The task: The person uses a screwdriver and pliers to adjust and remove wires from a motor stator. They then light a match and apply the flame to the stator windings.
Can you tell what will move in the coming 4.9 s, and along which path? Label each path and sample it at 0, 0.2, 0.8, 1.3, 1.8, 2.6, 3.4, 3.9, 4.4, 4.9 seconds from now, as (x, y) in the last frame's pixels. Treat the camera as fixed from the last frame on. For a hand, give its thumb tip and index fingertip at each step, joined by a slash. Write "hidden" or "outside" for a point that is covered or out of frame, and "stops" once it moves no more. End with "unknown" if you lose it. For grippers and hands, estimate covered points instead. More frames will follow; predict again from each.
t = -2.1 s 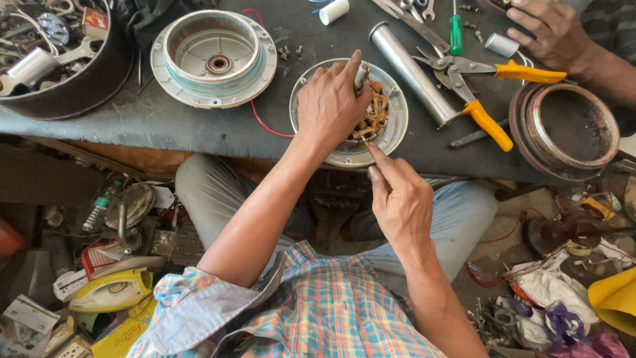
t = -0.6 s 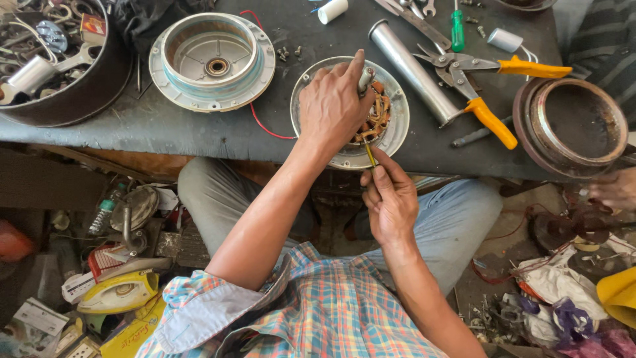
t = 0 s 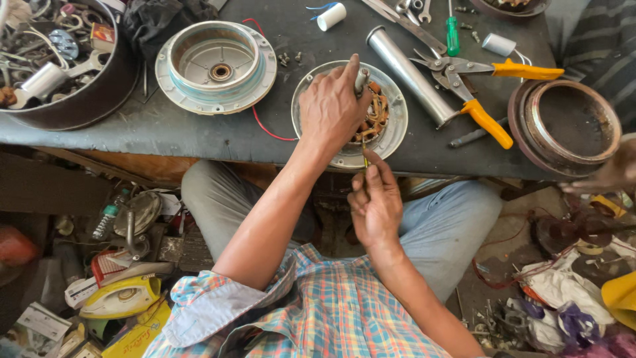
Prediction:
small yellow screwdriver: (366, 160) (369, 155) (372, 152) (381, 170) (403, 163) (387, 155) (400, 149) (395, 149) (407, 148) (412, 125)
motor stator with copper windings in silver housing: (362, 113) (362, 115) (362, 114) (364, 117) (363, 115) (360, 114) (361, 114) (362, 114) (353, 109) (345, 107)
left hand: (365, 89)/(352, 55) (364, 89)/(351, 55) (366, 88)/(350, 54) (370, 93)/(355, 54) (366, 91)/(352, 54) (363, 88)/(350, 52) (368, 85)/(348, 54) (366, 90)/(347, 58) (357, 118)/(350, 60) (366, 127)/(353, 65)
right hand: (375, 167)/(366, 151) (374, 165)/(374, 144) (375, 159)/(372, 146) (390, 163)/(384, 148) (384, 161)/(394, 144) (369, 146)/(376, 139) (375, 141)/(384, 134) (368, 144)/(384, 134) (385, 138)/(391, 132) (386, 120)/(392, 114)

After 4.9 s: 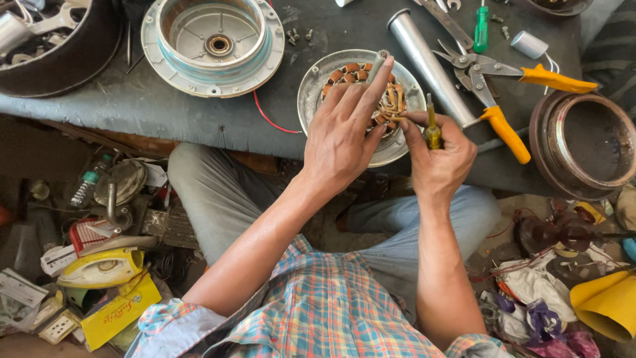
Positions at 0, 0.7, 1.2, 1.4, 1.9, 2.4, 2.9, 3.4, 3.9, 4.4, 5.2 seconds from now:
small yellow screwdriver: (432, 127) (435, 145) (424, 147) (421, 142) (418, 136) (432, 139) (476, 58) (454, 16) stops
motor stator with copper windings in silver housing: (364, 103) (362, 102) (362, 103) (362, 103) (362, 104) (364, 104) (366, 108) (367, 106) (368, 104) (366, 127) (363, 165)
left hand: (384, 127)/(383, 56) (370, 124)/(369, 58) (363, 125)/(363, 55) (363, 124)/(363, 57) (366, 125)/(362, 57) (368, 123)/(361, 59) (363, 128)/(361, 63) (362, 130)/(357, 60) (364, 124)/(360, 61) (359, 151)/(354, 91) (356, 193)/(343, 152)
right hand: (406, 119)/(414, 113) (404, 136)/(415, 133) (400, 140)/(408, 128) (391, 142)/(405, 121) (391, 132)/(400, 122) (401, 133)/(415, 116) (477, 84)/(510, 45) (509, 124)/(536, 85) (445, 104)/(457, 66) (522, 8)/outside outside

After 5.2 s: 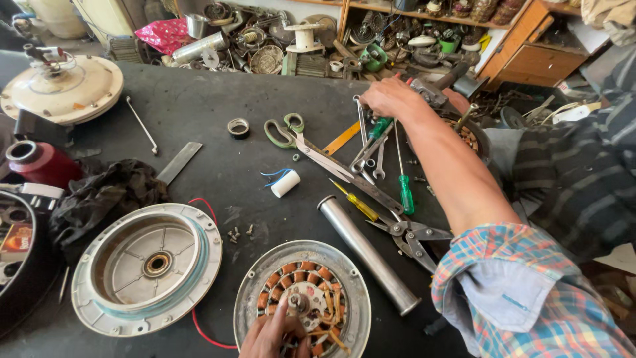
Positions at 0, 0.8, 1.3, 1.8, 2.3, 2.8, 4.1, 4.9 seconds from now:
red-handled pliers: (383, 87) (357, 124) (372, 114) (418, 333) outside (366, 328) (352, 287) (352, 283)
motor stator with copper windings in silver housing: (302, 306) (299, 244) (299, 246) (292, 253) stops
left hand: (302, 336)/(281, 299) (302, 261)/(286, 217) (299, 261)/(282, 218) (294, 265)/(279, 223) (294, 264)/(273, 221) (292, 266)/(275, 224) (292, 267)/(278, 221) (290, 267)/(278, 220)
right hand: (377, 111)/(371, 107) (370, 131)/(371, 123) (384, 110)/(390, 92) (450, 290)/(422, 290) outside (412, 341)/(393, 315) (398, 286)/(388, 271) (396, 273)/(384, 262)

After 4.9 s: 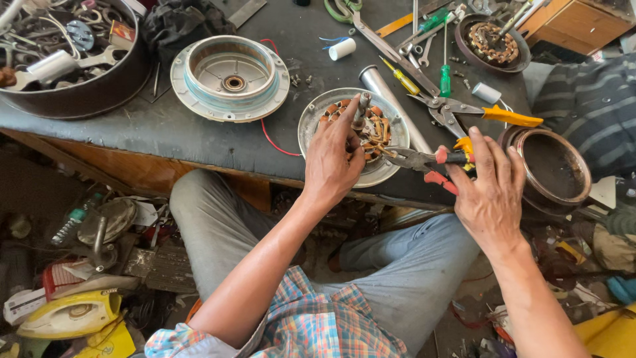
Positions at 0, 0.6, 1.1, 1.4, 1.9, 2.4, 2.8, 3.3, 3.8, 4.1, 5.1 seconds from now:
red-handled pliers: (431, 164) (433, 154) (429, 158) (431, 159) (433, 164) (422, 156) (426, 157) (431, 152) stops
right hand: (458, 174)/(447, 162) (463, 168)/(449, 160) (461, 181)/(451, 162) (464, 171)/(452, 153) (457, 186)/(449, 163) (461, 184)/(447, 159) (466, 179)/(456, 168) (474, 166)/(461, 149) (473, 172)/(459, 161) (473, 173)/(464, 156) (482, 165)/(468, 147)

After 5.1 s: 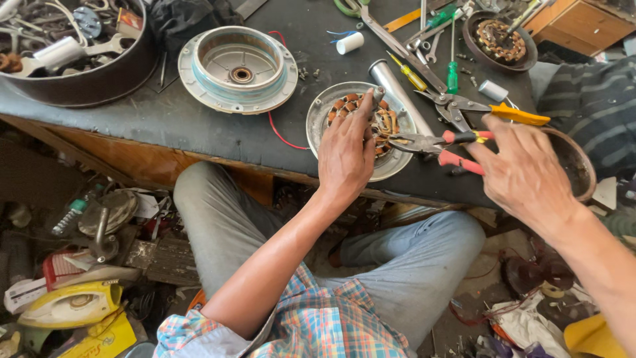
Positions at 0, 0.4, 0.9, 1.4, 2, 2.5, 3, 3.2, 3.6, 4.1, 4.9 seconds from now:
red-handled pliers: (439, 146) (445, 151) (449, 154) (446, 157) (440, 166) (468, 135) (443, 114) stops
right hand: (490, 163)/(477, 145) (489, 170)/(480, 161) (492, 174)/(476, 149) (487, 185)/(475, 167) (472, 197)/(462, 185) (489, 175)/(491, 158) (401, 155)/(411, 132) (388, 148)/(397, 139) (395, 147)/(398, 136) (394, 148)/(398, 135) (393, 145)/(393, 135)

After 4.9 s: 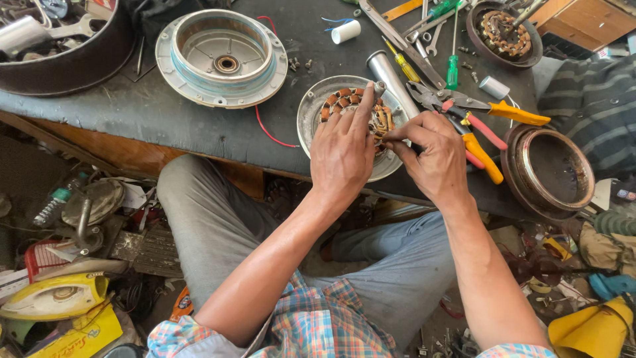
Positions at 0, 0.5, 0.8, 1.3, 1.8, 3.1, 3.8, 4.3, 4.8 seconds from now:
left hand: (368, 136)/(367, 82) (366, 136)/(367, 81) (366, 137)/(365, 82) (366, 144)/(362, 81) (376, 133)/(369, 99) (381, 131)/(374, 92) stops

